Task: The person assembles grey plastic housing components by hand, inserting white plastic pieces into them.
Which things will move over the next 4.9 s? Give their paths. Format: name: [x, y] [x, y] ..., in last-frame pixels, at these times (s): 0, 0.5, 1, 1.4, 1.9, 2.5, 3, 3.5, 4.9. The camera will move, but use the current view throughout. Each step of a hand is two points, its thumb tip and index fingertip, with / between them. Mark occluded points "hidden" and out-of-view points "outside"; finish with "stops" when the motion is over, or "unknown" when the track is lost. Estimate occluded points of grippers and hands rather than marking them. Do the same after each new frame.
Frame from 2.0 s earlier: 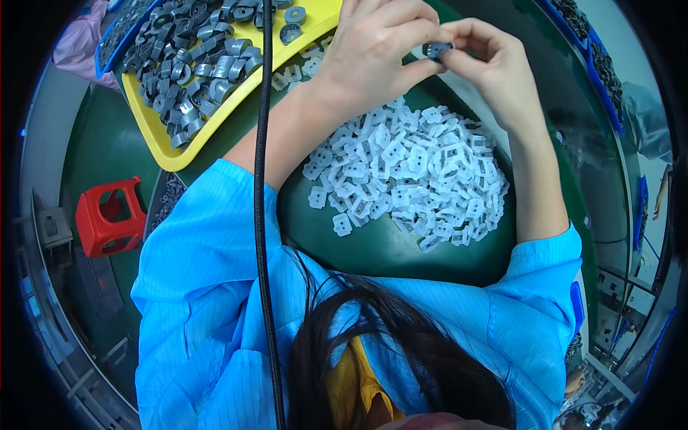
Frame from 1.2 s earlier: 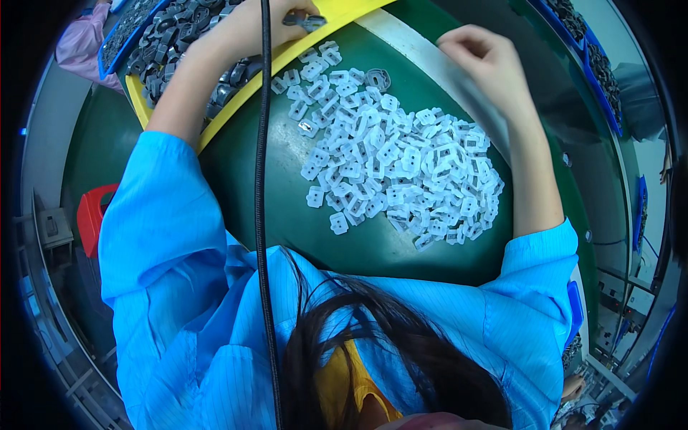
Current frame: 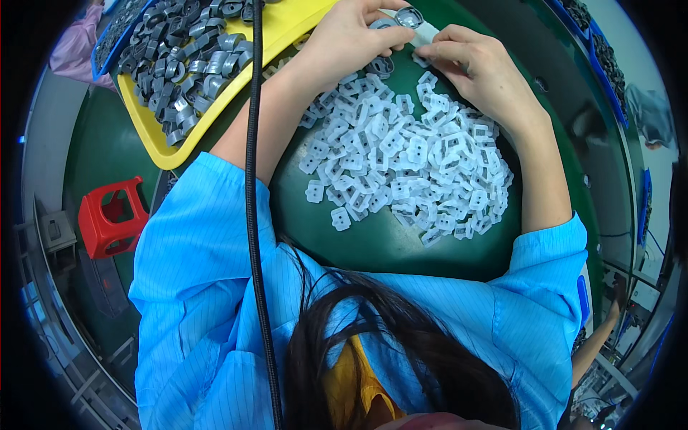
grey plastic housing: [409, 17] [429, 20] [438, 31] [442, 50] [437, 28] [439, 56] [442, 23] [491, 39] [598, 171]
grey plastic housing: [383, 26] [405, 35] [413, 41] [407, 44] [407, 35] [408, 44] [419, 25] [392, 24] [416, 25]
white plastic insert: [420, 57] [430, 21] [436, 33] [439, 52] [437, 31] [437, 57] hidden hidden hidden
white plastic insert: hidden hidden hidden hidden hidden hidden hidden [420, 61] [420, 24]
left hand: [408, 35]/[408, 19] [430, 44]/[421, 8] [431, 51]/[427, 18] [431, 72]/[442, 44] [427, 48]/[426, 18] [421, 71]/[435, 48] [414, 5]/[432, 12] [415, 47]/[412, 25] [417, 40]/outside
right hand: [440, 66]/[423, 52] [441, 23]/[441, 22] [445, 33]/[435, 22] [444, 53]/[439, 43] [440, 31]/[442, 25] [438, 68]/[432, 54] [436, 35]/[441, 9] [460, 36]/[459, 21] [433, 31]/[438, 26]

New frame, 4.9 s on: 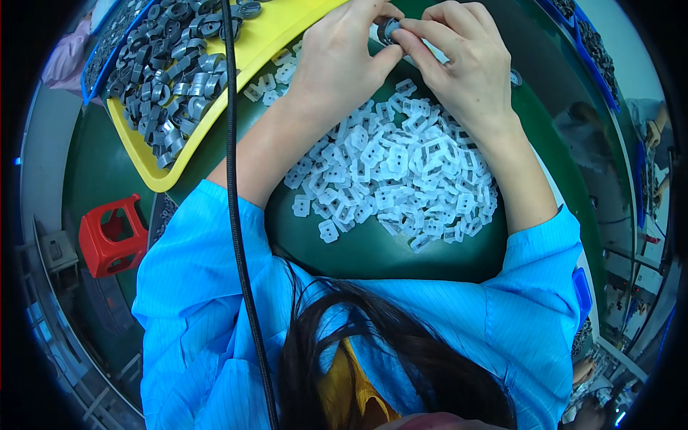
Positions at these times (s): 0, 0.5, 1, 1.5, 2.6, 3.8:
grey plastic housing: [389, 31] [410, 43] [407, 49] [413, 45] [599, 146] [599, 146]
grey plastic housing: hidden hidden hidden hidden [375, 48] [380, 68]
white plastic insert: [392, 30] [412, 43] [407, 49] hidden hidden hidden
left hand: [392, 46]/outside [410, 55]/outside [410, 63]/outside [416, 52]/outside [376, 24]/[385, 12] [351, 70]/[387, 54]
right hand: [407, 36]/[411, 31] [420, 38]/[407, 37] [416, 52]/[410, 46] [417, 40]/[410, 24] [416, 70]/[429, 68] [422, 91]/[414, 76]

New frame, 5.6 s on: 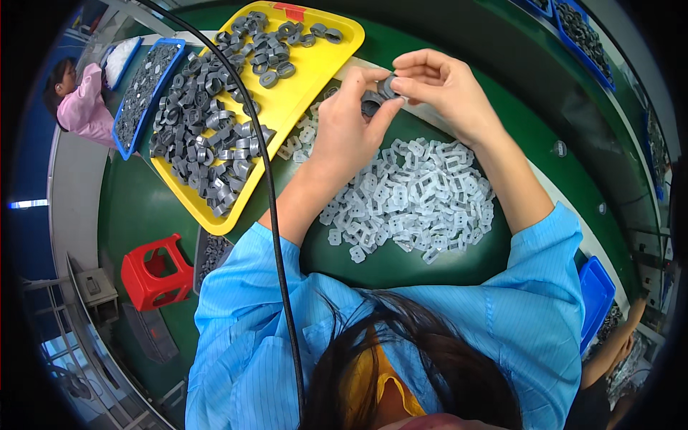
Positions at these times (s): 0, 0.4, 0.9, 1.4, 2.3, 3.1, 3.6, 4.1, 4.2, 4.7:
grey plastic housing: [389, 87] [399, 104] [402, 85] [444, 63] [521, 121] stops
grey plastic housing: [371, 104] [375, 109] [374, 76] [367, 86] [373, 81] [381, 90] [393, 99] [398, 92] [409, 95] [468, 57]
white plastic insert: [391, 86] [400, 105] hidden hidden hidden hidden hidden hidden hidden hidden
white plastic insert: hidden hidden hidden hidden [401, 93] [386, 87] [394, 98] hidden hidden hidden
left hand: [398, 99]/[380, 75] [407, 123]/[406, 92] [370, 74]/[382, 69] [366, 73]/[376, 65] [386, 98]/[379, 70] [391, 100]/[379, 76] [403, 112]/[398, 83] [410, 107]/[402, 81] [416, 109]/[406, 81] [238, 114]/[254, 92]
right hand: [395, 81]/[398, 73] [404, 104]/[400, 98] [402, 84]/[399, 66] [439, 67]/[443, 54] [399, 99]/[402, 90] [388, 95]/[394, 90] [402, 93]/[395, 93] [403, 91]/[396, 78] [409, 91]/[401, 79] [442, 54]/[442, 40]

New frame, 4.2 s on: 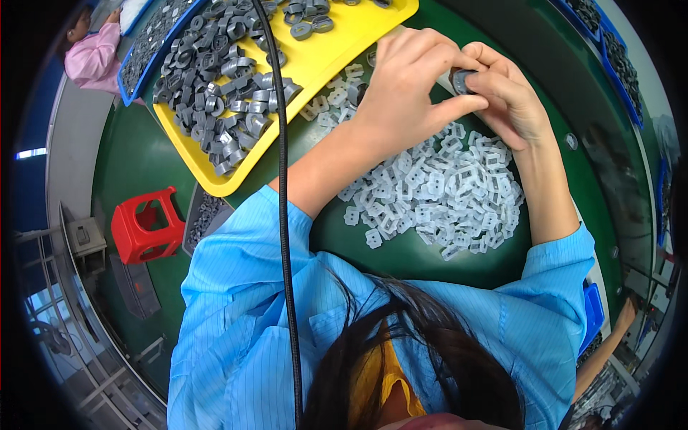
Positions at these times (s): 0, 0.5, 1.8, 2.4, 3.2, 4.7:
grey plastic housing: [464, 82] [521, 61] [611, 225] stops
grey plastic housing: hidden hidden [448, 63] [465, 64] [481, 54] hidden
grey plastic housing: hidden hidden [429, 66] [441, 60] [433, 50] [458, 83]
grey plastic housing: hidden hidden [413, 73] [407, 38] [407, 58] [431, 83]
left hand: [468, 98]/[467, 66] [262, 65]/[284, 44] [439, 73]/[439, 47] [432, 56]/[434, 39] [439, 54]/[438, 41] [462, 98]/[467, 68]
right hand: [466, 77]/[458, 63] [496, 50]/[497, 36] [454, 60]/[459, 59] [462, 61]/[457, 57] [479, 55]/[485, 43] [458, 78]/[454, 71]

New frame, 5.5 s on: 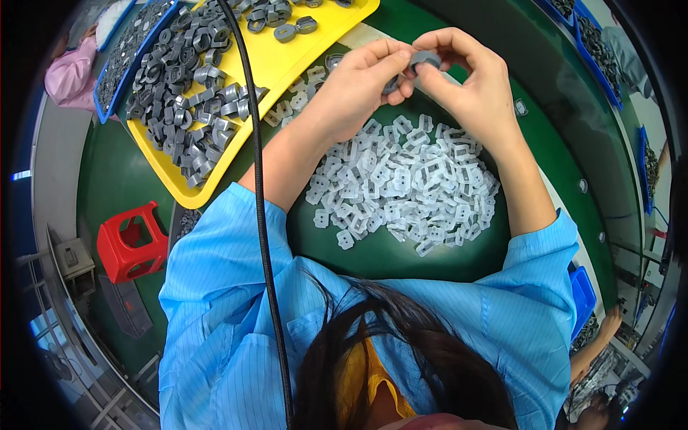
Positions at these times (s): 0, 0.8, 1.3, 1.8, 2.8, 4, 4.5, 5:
grey plastic housing: [425, 60] [580, 177] stops
grey plastic housing: [391, 84] [399, 71] [398, 68] [403, 76] [424, 76] [569, 166] stops
grey plastic housing: hidden hidden hidden hidden hidden [310, 24] [400, 43] [403, 54]
white plastic insert: hidden [424, 122] [401, 63] [409, 67] [425, 77] hidden hidden hidden
white plastic insert: hidden hidden hidden hidden hidden hidden [400, 129] [420, 53]
left hand: [408, 55]/[420, 59] [409, 87]/[406, 54] [409, 80]/[399, 52] [409, 77]/[407, 55] [427, 95]/[438, 65] [302, 33]/[306, 16] [398, 60]/[402, 41] [403, 72]/[397, 45]
right hand: [422, 68]/[421, 51] [432, 130]/[440, 116] [413, 62]/[413, 64] [408, 69]/[404, 67] [437, 77]/[423, 59] [423, 100]/[436, 99] [412, 136]/[431, 126] [430, 55]/[419, 49]

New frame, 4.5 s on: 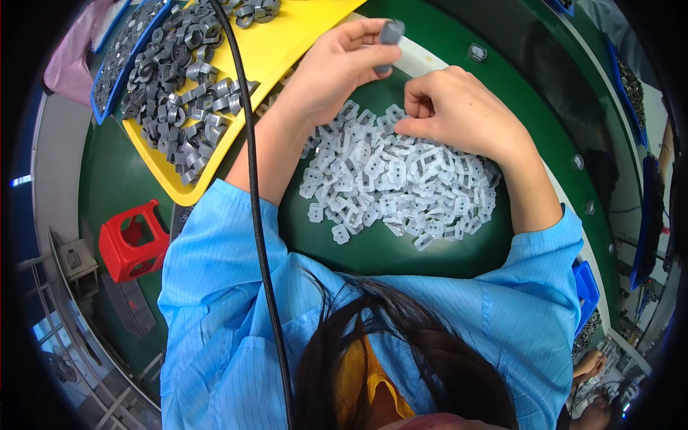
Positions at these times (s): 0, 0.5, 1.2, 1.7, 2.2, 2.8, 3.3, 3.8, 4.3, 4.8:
grey plastic housing: [391, 32] [395, 43] [410, 62] [425, 35] [435, 35] [477, 42] stops
grey plastic housing: [382, 67] [373, 60] [393, 74] [398, 32] [388, 47] [377, 64] [396, 76] [408, 71] [401, 64] [418, 73]
white plastic insert: [396, 120] [413, 43] [411, 63] hidden hidden hidden hidden hidden hidden hidden
white plastic insert: hidden hidden hidden hidden hidden [407, 120] [397, 71] [408, 71] [400, 64] [408, 71]
left hand: [392, 50]/[396, 31] [398, 63]/[391, 36] [409, 71]/[411, 47] [390, 37]/[393, 30] [406, 47]/[389, 26] [402, 73]/[386, 16] [406, 83]/[415, 8] [411, 90]/[409, 3] [406, 79]/outside [417, 79]/[440, 25]
right hand: [408, 128]/[427, 117] [423, 44]/[413, 39] [414, 61]/[411, 55] [426, 47]/[424, 36] [438, 38]/[433, 29] [422, 117]/[436, 109] [409, 73]/[404, 67] [416, 77]/[424, 68] [414, 71]/[410, 52] [416, 64]/[410, 61]

